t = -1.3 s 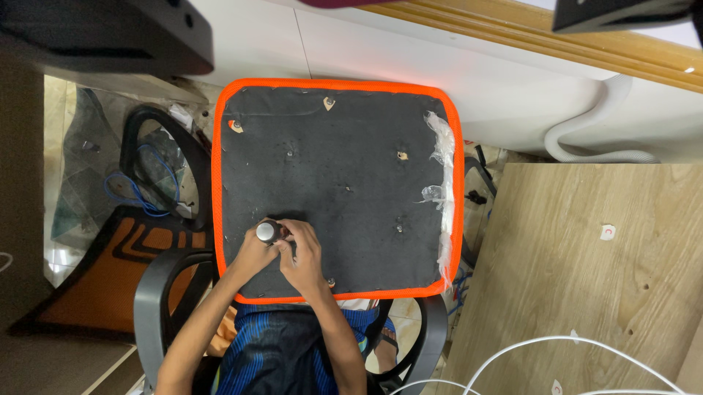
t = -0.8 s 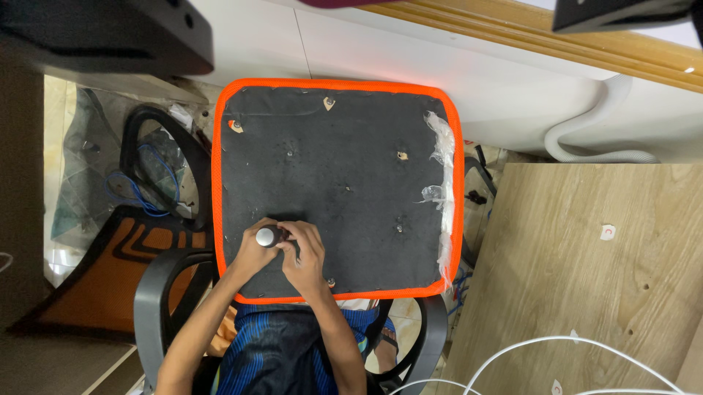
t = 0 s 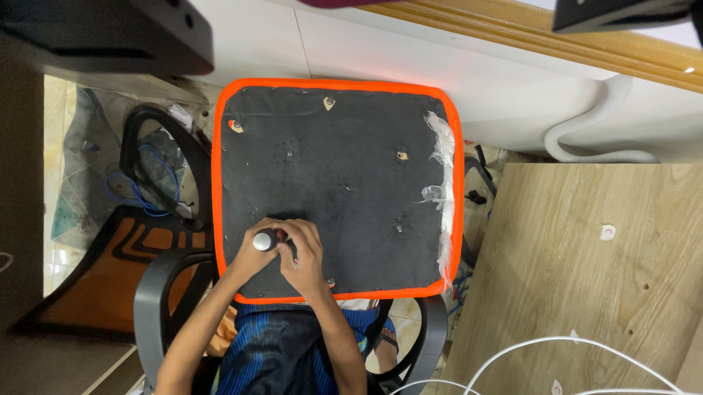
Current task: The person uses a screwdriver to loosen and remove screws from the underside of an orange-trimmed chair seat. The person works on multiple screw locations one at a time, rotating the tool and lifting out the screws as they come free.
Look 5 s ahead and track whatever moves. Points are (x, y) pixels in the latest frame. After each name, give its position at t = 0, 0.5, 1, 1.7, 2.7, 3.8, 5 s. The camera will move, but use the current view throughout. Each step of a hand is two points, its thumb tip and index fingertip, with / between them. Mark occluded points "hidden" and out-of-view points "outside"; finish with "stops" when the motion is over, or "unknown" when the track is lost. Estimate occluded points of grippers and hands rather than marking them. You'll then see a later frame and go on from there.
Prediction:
red and black screwdriver: (270, 238) (268, 236) (276, 234) (300, 205) (279, 227) (279, 221) (256, 235)
left hand: (287, 239)/(288, 232) (285, 242)/(284, 233) (288, 238)/(286, 233) (290, 235)/(291, 227) (292, 228)/(288, 215) (291, 225)/(285, 214) (276, 227)/(276, 213)
right hand: (275, 239)/(278, 224) (275, 237)/(278, 223) (279, 237)/(278, 222) (302, 217)/(310, 199) (289, 231)/(289, 224) (386, 221)/(388, 216) (300, 243)/(292, 238)

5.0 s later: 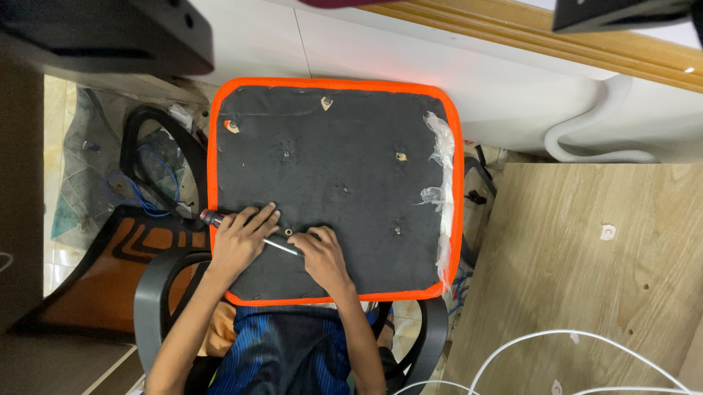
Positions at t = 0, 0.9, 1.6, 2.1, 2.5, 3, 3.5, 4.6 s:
red and black screwdriver: (255, 236) (208, 198) (191, 216) (212, 215) (301, 239) (279, 258) (262, 273) (231, 240)
orange-trimmed chair seat: (335, 191) (343, 196) (335, 190) (314, 189) (316, 188) (314, 187) (314, 187) (287, 197)
left hand: (275, 228)/(275, 214) (226, 192)/(208, 173) (218, 223)/(216, 204) (230, 193)/(221, 184) (317, 223)/(319, 208) (296, 243)/(298, 229) (277, 262)/(284, 247) (251, 221)/(247, 230)
right hand: (299, 243)/(292, 239) (435, 212)/(437, 208) (437, 214)/(456, 227) (399, 254)/(411, 269) (424, 257)/(433, 255) (414, 199)/(418, 189) (421, 183)/(452, 171) (390, 257)/(415, 248)

